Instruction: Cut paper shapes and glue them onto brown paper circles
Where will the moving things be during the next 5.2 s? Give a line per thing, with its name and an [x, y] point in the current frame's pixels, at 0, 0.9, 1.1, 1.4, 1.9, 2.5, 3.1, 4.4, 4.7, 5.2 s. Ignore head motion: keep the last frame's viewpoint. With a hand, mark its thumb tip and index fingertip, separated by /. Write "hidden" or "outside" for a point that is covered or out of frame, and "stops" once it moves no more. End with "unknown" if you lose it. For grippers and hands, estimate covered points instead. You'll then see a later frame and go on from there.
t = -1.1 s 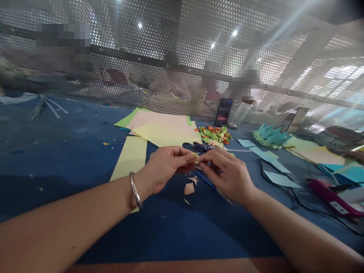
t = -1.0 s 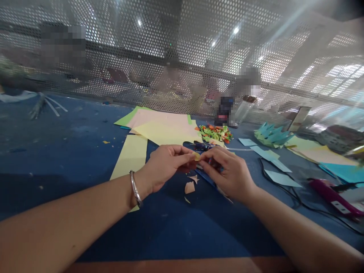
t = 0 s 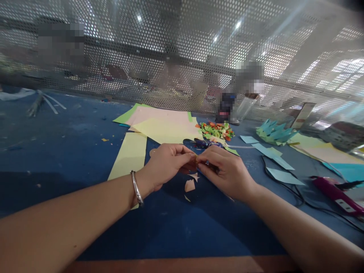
left hand: [197, 156]/[198, 160] [198, 163]/[198, 161] [198, 162]/[199, 161] [199, 162]/[199, 162] [203, 161]/[201, 161] [204, 157]/[202, 160] [204, 160]/[208, 154] [204, 163]/[201, 167] [200, 185]/[195, 178] [194, 166]/[195, 168]
right hand: [203, 165]/[197, 166] [201, 165]/[200, 166] [201, 164]/[200, 165] [201, 162]/[204, 164] [202, 161]/[204, 162] [202, 158]/[206, 158] [205, 160]/[211, 164] [205, 160]/[206, 164] [208, 161]/[209, 165] [208, 162]/[209, 166]

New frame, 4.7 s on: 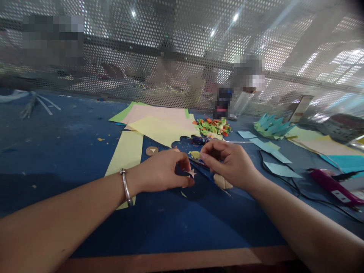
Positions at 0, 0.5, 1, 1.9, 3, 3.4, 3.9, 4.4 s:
left hand: [194, 181]/[189, 174] [188, 162]/[189, 164] [190, 158]/[192, 157] [197, 156]/[194, 161] [199, 159]/[191, 159] [194, 159]/[189, 159] [191, 160]/[195, 156] [196, 163]/[194, 154]
right hand: [201, 157]/[203, 160] [202, 158]/[203, 162] [201, 158]/[202, 162] [202, 156]/[196, 155] [193, 162]/[195, 161] [190, 164]/[194, 162] [198, 162]/[198, 164] [197, 163]/[194, 163]

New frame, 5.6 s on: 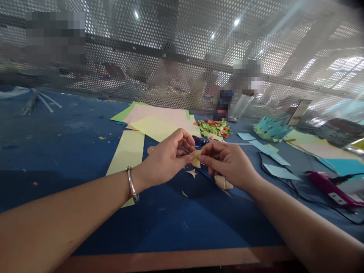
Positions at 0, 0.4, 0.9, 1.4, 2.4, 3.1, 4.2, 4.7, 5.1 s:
small yellow paper cutout: [196, 162] [197, 160] [195, 160] [197, 158] [182, 138] [177, 132] [176, 130] [176, 129] [181, 133]
small pink paper cutout: [196, 154] [197, 152] [193, 152] [197, 153] [182, 132] [177, 127] [175, 125] [176, 124] [181, 127]
blue hot glue gun: [202, 141] [202, 141] [202, 141] [202, 141] [202, 141] [211, 140] [245, 108] [222, 128] [220, 133]
left hand: [197, 156]/[192, 147] [198, 157]/[188, 144] [198, 155]/[186, 145] [202, 155]/[196, 147] [183, 137]/[182, 135] [181, 131]/[179, 129] [177, 130]/[176, 126] [175, 130]/[175, 126] [181, 131]/[179, 128]
right hand: [198, 158]/[203, 159] [198, 155]/[202, 158] [200, 157]/[199, 157] [204, 150]/[203, 156] [210, 164]/[211, 161] [217, 151]/[220, 147] [242, 117]/[239, 117] [216, 142]/[227, 157] [214, 145]/[221, 157]

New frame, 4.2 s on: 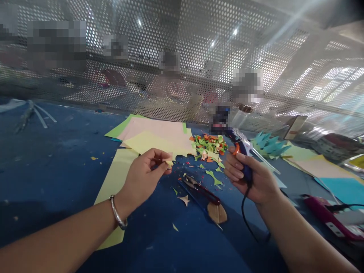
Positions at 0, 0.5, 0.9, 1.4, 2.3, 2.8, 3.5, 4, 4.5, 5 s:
small yellow paper cutout: [169, 162] [170, 163] [174, 168] [176, 171] [176, 170] [176, 170] [179, 191] [184, 194] hidden hidden
small pink paper cutout: [169, 157] [170, 157] [174, 162] [176, 163] [175, 162] [175, 163] [181, 185] [185, 190] stops
blue hot glue gun: [239, 148] [216, 167] [214, 170] [214, 171] [215, 169] [214, 161] [206, 166] stops
left hand: [171, 163]/[170, 158] [169, 164]/[169, 159] [174, 166]/[173, 163] [175, 169]/[175, 164] [175, 167]/[174, 163] [176, 170]/[174, 163] [180, 191]/[181, 188] [185, 195]/[184, 193] [186, 190]/[184, 192] [187, 196]/[187, 192]
right hand: [236, 155]/[233, 155] [210, 180]/[221, 196] [208, 182]/[215, 193] [208, 181]/[209, 189] [210, 179]/[217, 190] [207, 169]/[218, 182] [190, 193]/[191, 186] [192, 195]/[188, 195] [190, 201]/[187, 195] [192, 195]/[191, 196]

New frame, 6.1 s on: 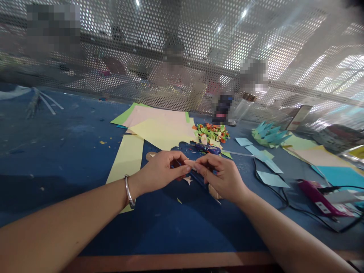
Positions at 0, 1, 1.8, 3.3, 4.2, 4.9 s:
small pink paper cutout: [191, 163] hidden hidden hidden [196, 165] [182, 154]
left hand: [193, 167]/[190, 170] [193, 160]/[192, 162] [193, 161]/[193, 161] [199, 172]/[190, 167] [197, 168]/[194, 169] [180, 151]/[180, 153]
right hand: [196, 166]/[194, 169] [198, 168]/[194, 167] [196, 170]/[194, 165] [200, 171]/[195, 170] [202, 171]/[197, 171] [213, 161]/[216, 162]

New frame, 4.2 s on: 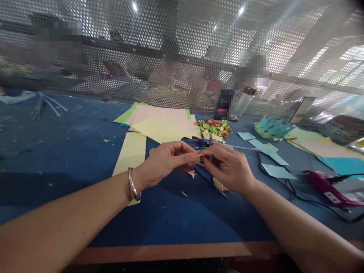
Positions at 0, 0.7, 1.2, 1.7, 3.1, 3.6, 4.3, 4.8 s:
small pink paper cutout: [198, 154] [185, 144] [185, 141] [184, 146] [188, 146] [186, 145] [184, 143] [182, 143]
blue hot glue gun: [206, 143] [210, 145] [212, 145] [227, 134] [260, 105] [256, 105] [248, 119] [220, 137]
left hand: [200, 156]/[197, 158] [183, 141]/[183, 144] [182, 140]/[181, 142] [184, 142]/[184, 147] [188, 147]/[184, 146] [186, 146]/[180, 139] [184, 143]/[175, 136] [182, 142]/[177, 141]
right hand: [205, 160]/[200, 160] [216, 153]/[219, 154] [217, 155]/[224, 154] [227, 139]/[234, 142] [257, 123]/[257, 131] [256, 126]/[261, 142] [242, 135]/[243, 137] [217, 153]/[223, 159]

